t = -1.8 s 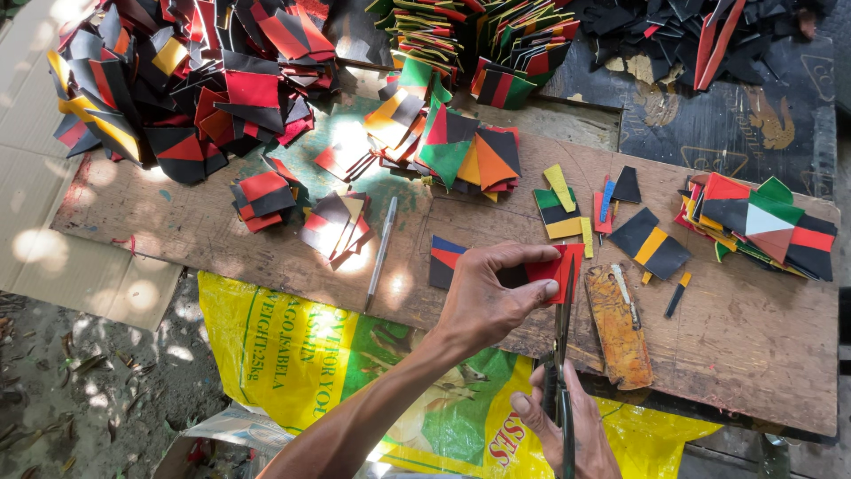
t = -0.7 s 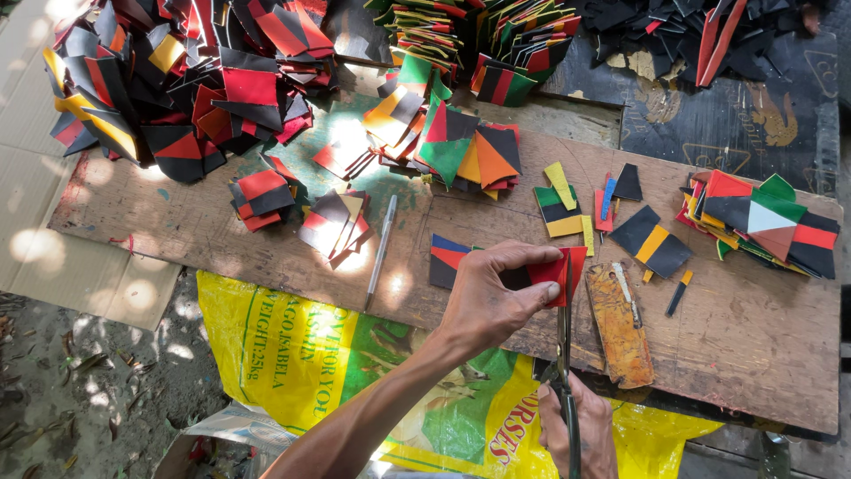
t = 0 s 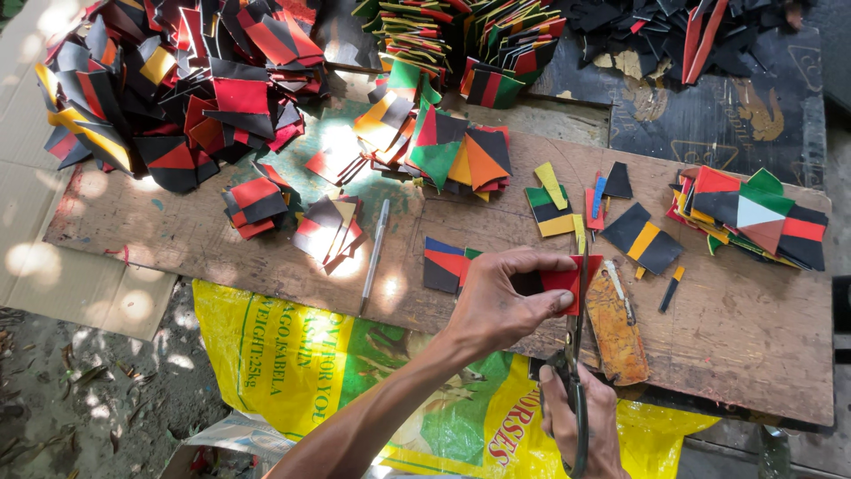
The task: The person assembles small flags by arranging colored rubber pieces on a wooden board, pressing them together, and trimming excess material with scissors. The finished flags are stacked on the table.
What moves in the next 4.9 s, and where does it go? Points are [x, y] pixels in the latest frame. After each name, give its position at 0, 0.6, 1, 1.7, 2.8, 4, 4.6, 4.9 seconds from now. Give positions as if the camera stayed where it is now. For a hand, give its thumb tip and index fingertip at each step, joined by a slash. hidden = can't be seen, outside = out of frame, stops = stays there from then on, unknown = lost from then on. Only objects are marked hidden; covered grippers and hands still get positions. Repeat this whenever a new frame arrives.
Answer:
black-handled scissors: [572, 357] [664, 296] [656, 290] [656, 290] [650, 293] [560, 386] [568, 397] [572, 406]
red and black rubber square: [556, 282] [538, 276] [539, 280] [529, 277] stops
blue, red and black rubber piece: [443, 265] [443, 265] [450, 270] [447, 267] [425, 269] [548, 306] [559, 320] [557, 327]
green and black rubber square with red triangle: [472, 259] [472, 259] [472, 259] [485, 269] [484, 277] stops
red rubber strip: [593, 269] [589, 139] stops
left hand: [566, 301]/[571, 269] [438, 242]/[439, 217] [442, 297]/[448, 239] [447, 282]/[447, 230] [421, 273]/[433, 250] [559, 324]/[557, 290] [565, 338]/[564, 304] [569, 340]/[562, 303]
right hand: [545, 372]/[548, 392] [653, 340]/[699, 322] [561, 326]/[546, 280] [517, 296]/[530, 253] [665, 380]/[691, 355] [520, 434]/[536, 417] [536, 422]/[538, 426] [541, 423]/[542, 437]

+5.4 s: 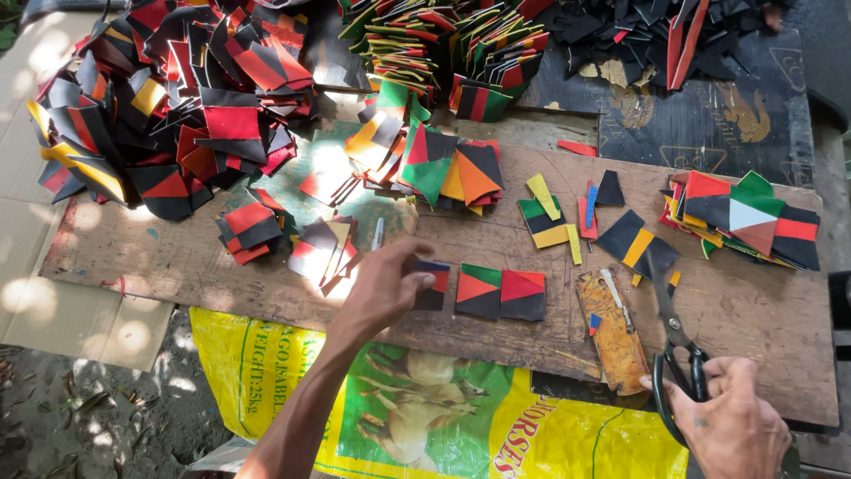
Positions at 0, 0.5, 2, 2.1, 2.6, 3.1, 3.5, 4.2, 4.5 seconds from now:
red and black rubber square: [523, 295] [523, 295] [659, 299] [779, 273] [794, 241] [782, 241] [795, 235] [788, 233] [788, 233]
blue, red and black rubber piece: [429, 285] [438, 292] [472, 268] [545, 237] [674, 216] [686, 213] [688, 202] [700, 199] [700, 199]
green and black rubber square with red triangle: [479, 291] [479, 291] [535, 274] [616, 242] [745, 220] [740, 221] stops
left hand: [428, 277]/[433, 255] [453, 287]/[444, 259] [516, 245]/[516, 231] [593, 213]/[595, 202] [760, 186]/[753, 176] [757, 184]/[764, 176] [737, 206]/[766, 152] [690, 192]/[697, 163] [543, 299]/[540, 294]
right hand: [659, 388]/[717, 371] [578, 334]/[587, 322] [683, 296]/[692, 280] [825, 271]/[839, 257] [840, 220]/[839, 209] [831, 219]/[835, 208] [821, 248]/[846, 206] outside [702, 385]/[738, 348]

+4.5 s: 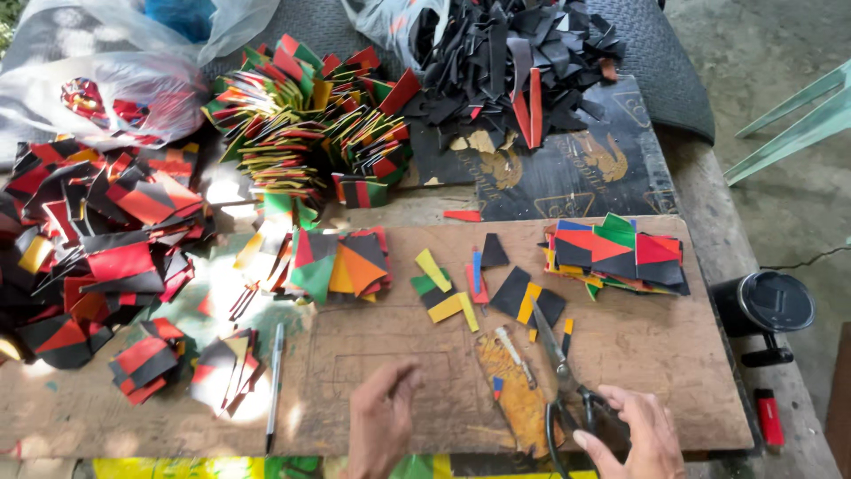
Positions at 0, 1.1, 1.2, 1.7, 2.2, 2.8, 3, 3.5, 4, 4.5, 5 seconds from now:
black-handled scissors: [565, 379] [616, 405] [595, 401] [558, 401] stops
pointed green, black and red rubber piece: [314, 262] [314, 262] [314, 262] [288, 255] [378, 303] [397, 356] [400, 357] [388, 384] [381, 378] [371, 377] [366, 380]
green, orange and blue rubber piece: hidden hidden hidden hidden [352, 352] [347, 344] [357, 339] [292, 283] stops
left hand: [417, 373]/[417, 368] [331, 442]/[329, 428] [290, 433]/[287, 419] [243, 401]/[240, 382] [244, 401]/[242, 383] [287, 385]/[283, 368] [361, 355]/[342, 345] [290, 321]/[266, 298] [366, 416]/[358, 383] [341, 401]/[323, 373] [322, 394]/[309, 372]
right hand: [587, 422]/[609, 379] [601, 425]/[611, 405] [552, 417]/[558, 399] [273, 280]/[299, 229] [379, 310]/[382, 305] [417, 430]/[425, 409] [396, 382]/[415, 340] [408, 386]/[415, 354] [391, 425]/[385, 392] [382, 419]/[381, 380] [398, 410]/[385, 380]

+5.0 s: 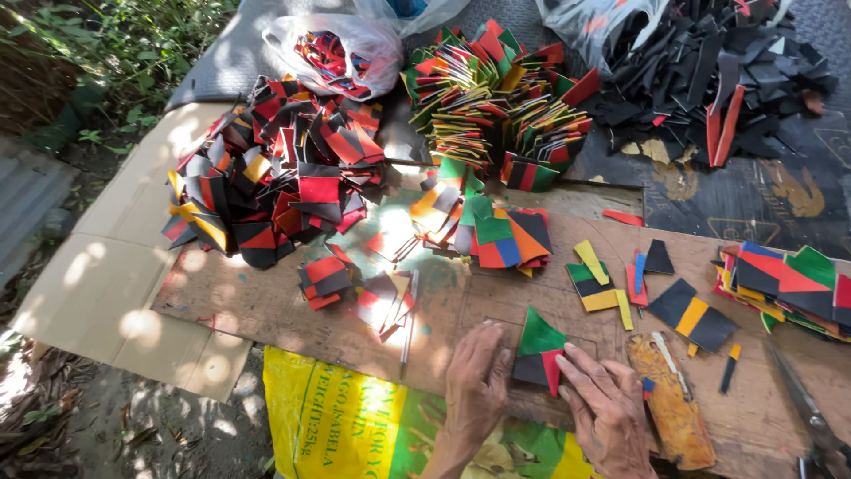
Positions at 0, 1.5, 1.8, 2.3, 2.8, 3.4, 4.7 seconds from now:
yellow and black rubber piece: [435, 208] [524, 317] [585, 362] [591, 371] [578, 363] [580, 363] [580, 355]
left hand: [503, 352]/[497, 329] [506, 320]/[509, 316] [540, 357]/[534, 336] [538, 392]/[543, 349] [540, 388]/[545, 349] [538, 389]/[541, 342] [504, 375]/[492, 344]
right hand: [565, 391]/[562, 358] [583, 376]/[592, 346] [599, 382]/[609, 353] [593, 412]/[607, 365] [578, 401]/[588, 367] [582, 403]/[597, 359] [604, 391]/[613, 367]

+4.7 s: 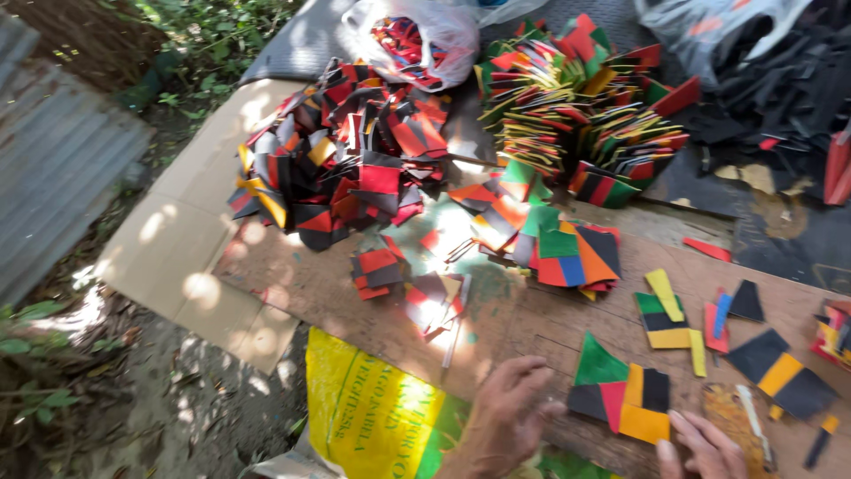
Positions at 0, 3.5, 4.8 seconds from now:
small red and black striped rubber piece: [380, 267] [353, 260] [337, 292]
left hand: [557, 409]/[547, 375] [355, 263]/[364, 256] [343, 292]/[319, 269]

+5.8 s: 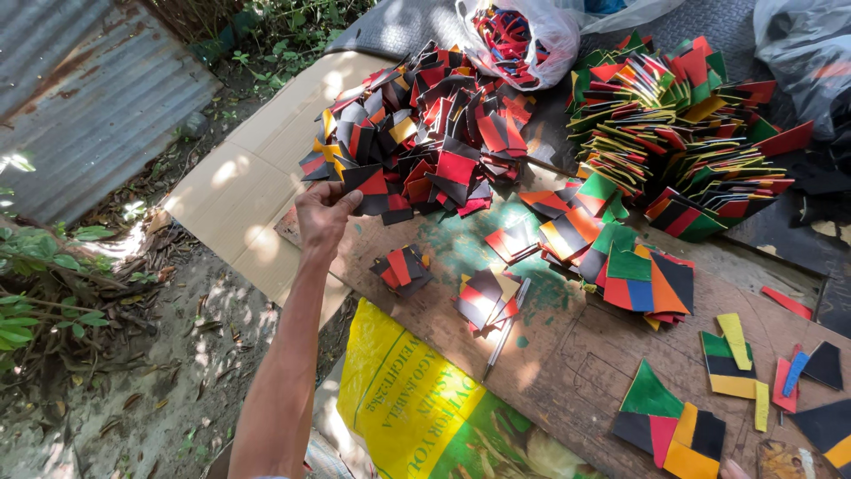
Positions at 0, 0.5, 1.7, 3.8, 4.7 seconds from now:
pointed green, black and red rubber piece: [646, 411] [646, 411] [660, 398] stops
black rubber piece with red triangle: [366, 189] [587, 381] [613, 385] [595, 380] [620, 409]
left hand: [362, 190]/[356, 185] [565, 368]/[559, 345] [552, 349]/[553, 337] [596, 394]/[600, 362] [630, 428]/[633, 383]
right hand: [686, 447]/[699, 431] [714, 478]/[730, 458] [640, 434]/[632, 399] outside outside

